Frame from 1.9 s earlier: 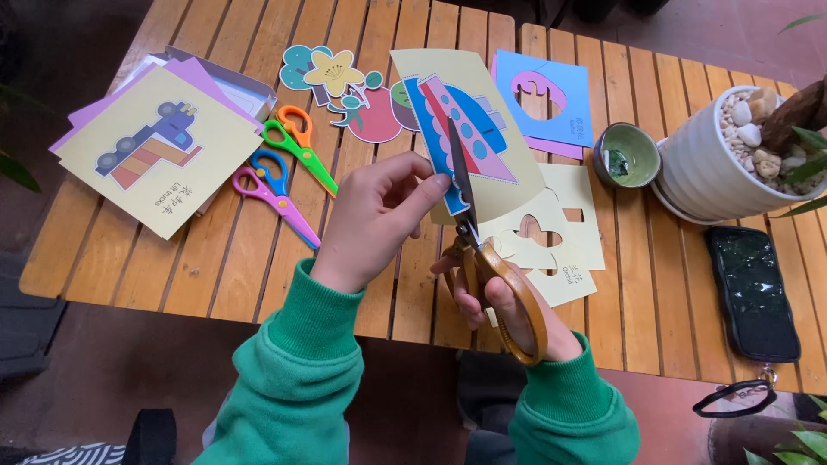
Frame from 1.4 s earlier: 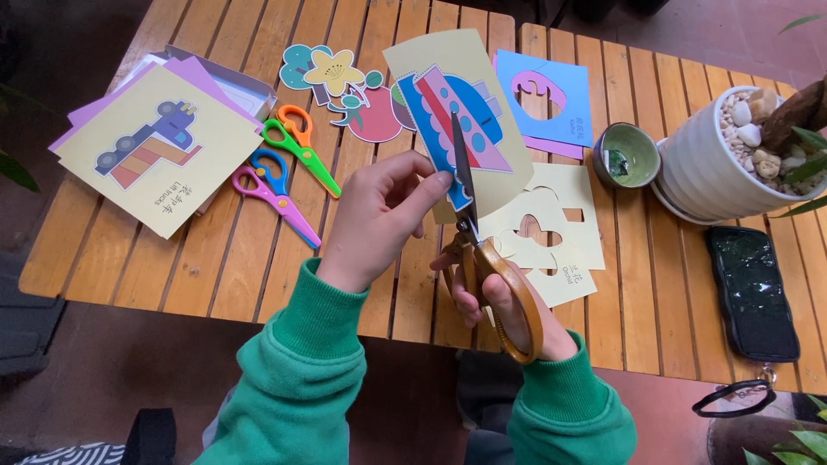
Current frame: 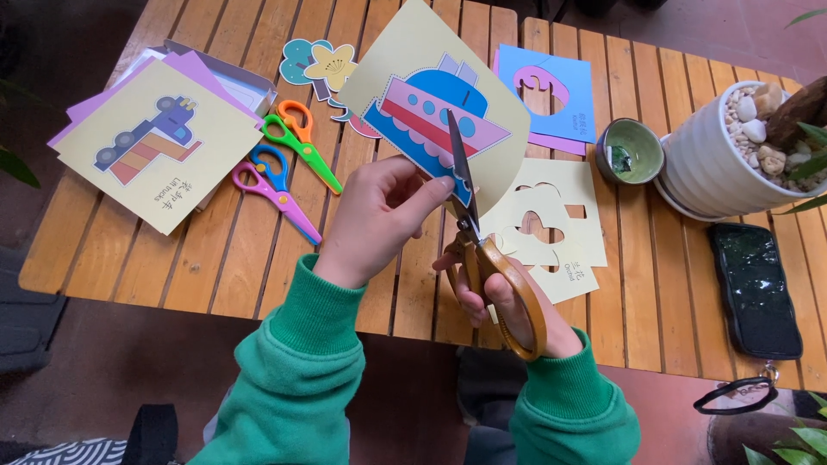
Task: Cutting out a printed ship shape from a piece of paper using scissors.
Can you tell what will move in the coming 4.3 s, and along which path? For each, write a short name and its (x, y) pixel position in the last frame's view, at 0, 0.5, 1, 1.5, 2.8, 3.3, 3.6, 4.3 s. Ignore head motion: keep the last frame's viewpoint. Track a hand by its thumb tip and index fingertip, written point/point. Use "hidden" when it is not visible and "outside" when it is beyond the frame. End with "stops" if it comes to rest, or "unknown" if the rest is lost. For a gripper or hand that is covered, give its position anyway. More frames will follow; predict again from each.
large gold-handled scissors: (479, 256) (476, 257) (479, 253) (487, 246) (499, 233) (492, 236) (491, 236) (500, 234)
left hand: (446, 183)/(446, 194) (432, 174)/(427, 190) (437, 174)/(433, 189) (464, 184)/(439, 146) (444, 169)/(402, 131) (451, 161)/(408, 121) (446, 161)/(406, 122) (433, 158)/(412, 117)
right hand: (495, 278)/(435, 260) (486, 277)/(432, 261) (498, 276)/(432, 256) (514, 278)/(435, 253) (542, 262)/(441, 248) (526, 265)/(442, 247) (523, 268)/(442, 246) (542, 265)/(447, 247)

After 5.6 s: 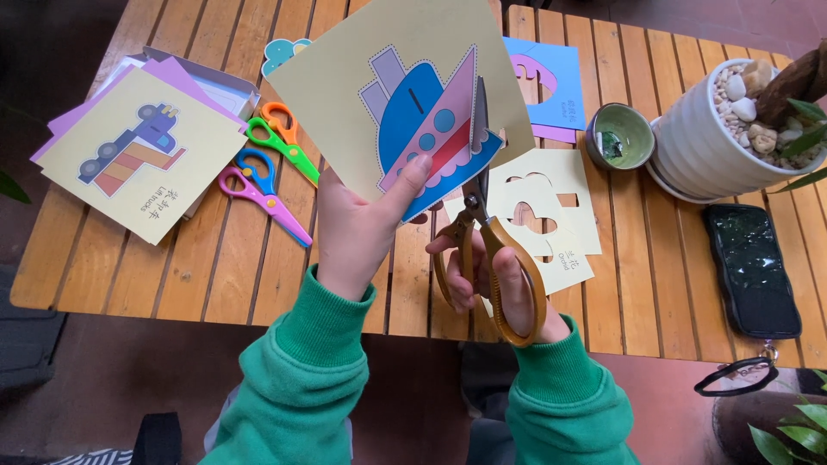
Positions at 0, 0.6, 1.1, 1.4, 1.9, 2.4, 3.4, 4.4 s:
yellow paper with printed ship: (403, 98) (405, 98) (403, 98) (404, 97) (409, 98) (411, 100) (418, 102) (428, 104)
large gold-handled scissors: (481, 226) (480, 223) (480, 222) (480, 222) (480, 220) (481, 220) (484, 219) (493, 212)
left hand: (423, 157)/(385, 122) (426, 158)/(390, 126) (427, 160)/(393, 126) (429, 157)/(394, 128) (438, 158)/(401, 134) (439, 163)/(404, 134) (442, 165)/(412, 139) (458, 170)/(423, 144)
right hand: (518, 249)/(428, 246) (508, 250)/(431, 246) (501, 248)/(433, 244) (499, 248)/(433, 244) (498, 249)/(436, 245) (499, 248)/(437, 242) (502, 248)/(440, 239) (505, 245)/(447, 229)

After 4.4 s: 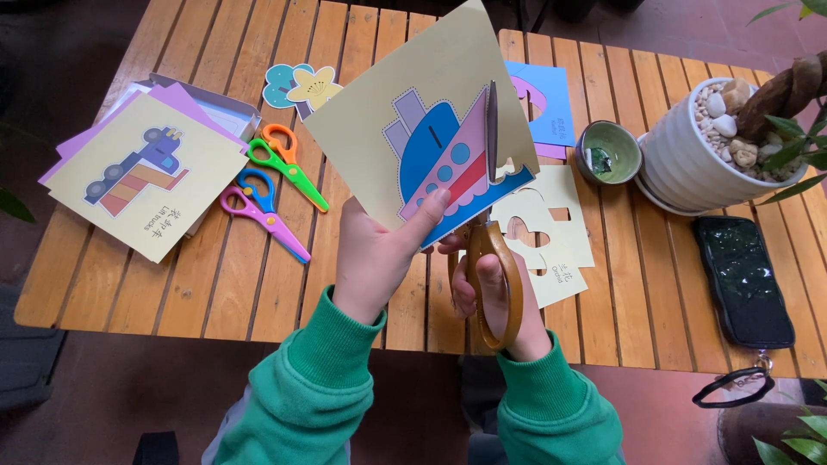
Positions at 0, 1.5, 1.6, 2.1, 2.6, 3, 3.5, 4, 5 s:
yellow paper with printed ship: (421, 127) (447, 146) (448, 146) (444, 146) (435, 126) (449, 129) (348, 95) (409, 117) (510, 144)
large gold-handled scissors: (486, 227) (505, 219) (506, 219) (504, 219) (498, 221) (501, 220) (453, 263) (552, 214) (612, 209)
left hand: (450, 189)/(418, 163) (476, 203)/(447, 185) (477, 199)/(446, 186) (450, 200)/(425, 174) (405, 170)/(380, 141) (443, 194)/(426, 155) (377, 170)/(342, 137) (425, 188)/(391, 152) (510, 212)/(477, 174)
right hand: (497, 259)/(442, 244) (516, 243)/(460, 276) (516, 240)/(462, 279) (518, 246)/(455, 264) (520, 251)/(444, 245) (515, 253)/(443, 240) (439, 289)/(445, 324) (474, 240)/(469, 228) (529, 229)/(544, 221)

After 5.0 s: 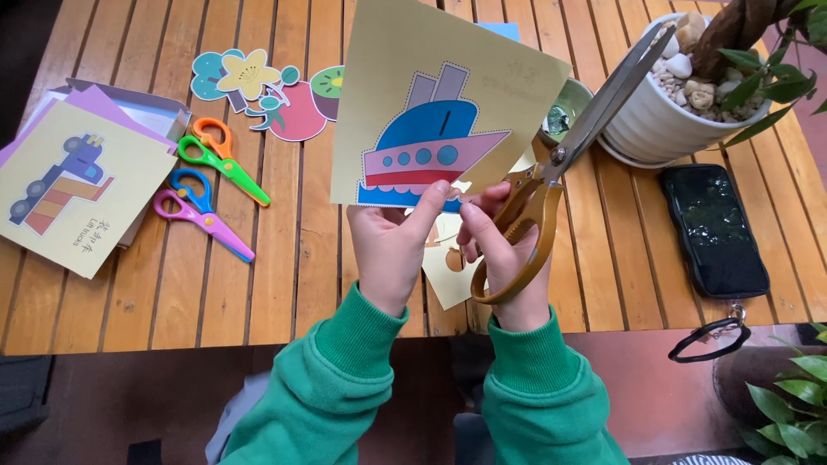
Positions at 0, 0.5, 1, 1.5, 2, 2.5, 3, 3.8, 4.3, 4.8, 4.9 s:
yellow paper with printed ship: (437, 114) (464, 115) (438, 111) (446, 116) (452, 129) (336, 87) (354, 89) (429, 112) stops
large gold-handled scissors: (550, 173) (569, 174) (566, 174) (562, 175) (562, 178) (475, 209) (450, 220) (503, 203) stops
left hand: (445, 187)/(409, 150) (469, 196)/(431, 157) (449, 188)/(421, 156) (461, 192)/(434, 154) (467, 200)/(436, 153) (364, 142)/(342, 118) (377, 146)/(357, 117) (442, 184)/(410, 140) (434, 184)/(398, 133) stops
right hand: (466, 204)/(484, 193) (472, 202)/(499, 190) (477, 202)/(502, 185) (468, 205)/(496, 187) (466, 213)/(496, 189) (463, 233)/(432, 231) (448, 242)/(406, 244) (505, 224)/(455, 209) (497, 229)/(453, 214) stops

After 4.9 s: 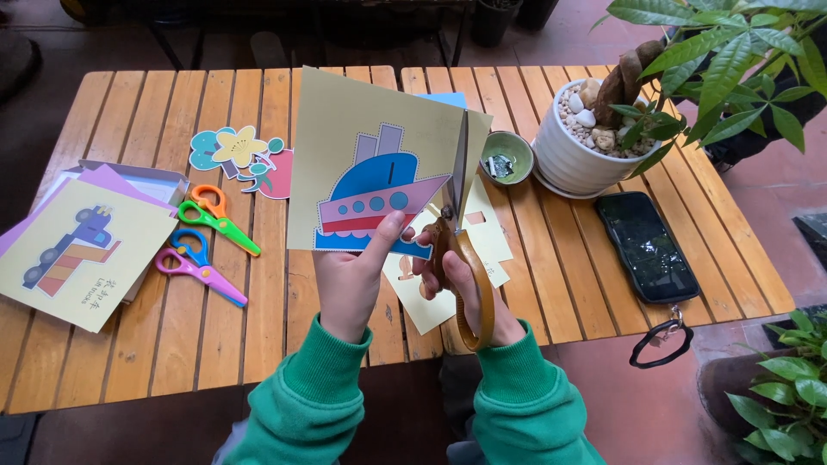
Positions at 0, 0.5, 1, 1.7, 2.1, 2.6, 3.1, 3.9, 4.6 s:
yellow paper with printed ship: (384, 165) (384, 166) (371, 160) (175, 152) (232, 169) (391, 206) (415, 182) (290, 152) (299, 155)
large gold-handled scissors: (455, 232) (454, 231) (451, 235) (381, 304) (451, 281) (536, 245) (540, 256) (402, 333) (388, 310)
left hand: (397, 221)/(367, 184) (400, 221)/(368, 181) (384, 221)/(362, 189) (195, 212)/(182, 229) (228, 215)/(236, 200) (356, 230)/(364, 220) (422, 252)/(415, 226) (330, 214)/(306, 193) (336, 225)/(303, 202)
right hand: (452, 254)/(418, 245) (450, 249)/(416, 245) (447, 252)/(418, 250) (370, 342)/(366, 334) (439, 299)/(401, 294) (449, 248)/(475, 227) (447, 250)/(487, 231) (396, 357)/(365, 359) (378, 321)/(351, 330)

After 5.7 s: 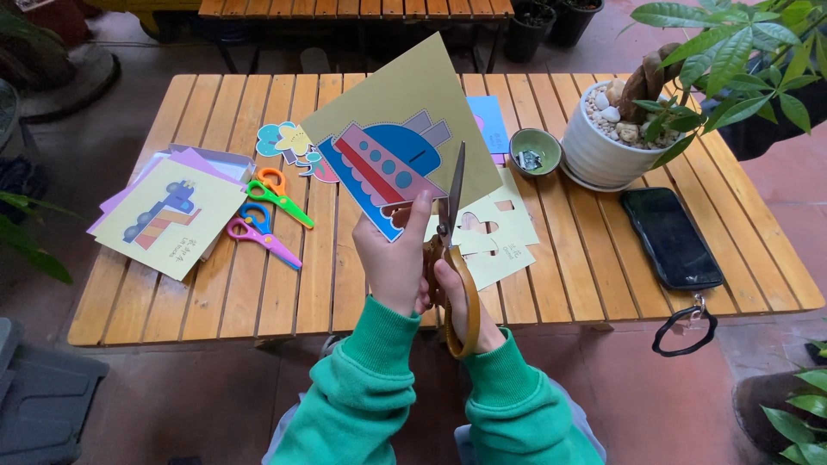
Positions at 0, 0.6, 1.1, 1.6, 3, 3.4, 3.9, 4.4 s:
yellow paper with printed ship: (401, 142) (403, 142) (406, 145) (403, 141) (415, 140) (424, 146) (435, 145) (434, 145)
right hand: (439, 262)/(413, 277) (440, 259)/(416, 285) (441, 260)/(417, 239) (445, 261)/(412, 270) (447, 278)/(427, 280) (448, 280)/(430, 285) (446, 278)/(430, 286) (444, 274)/(431, 287)

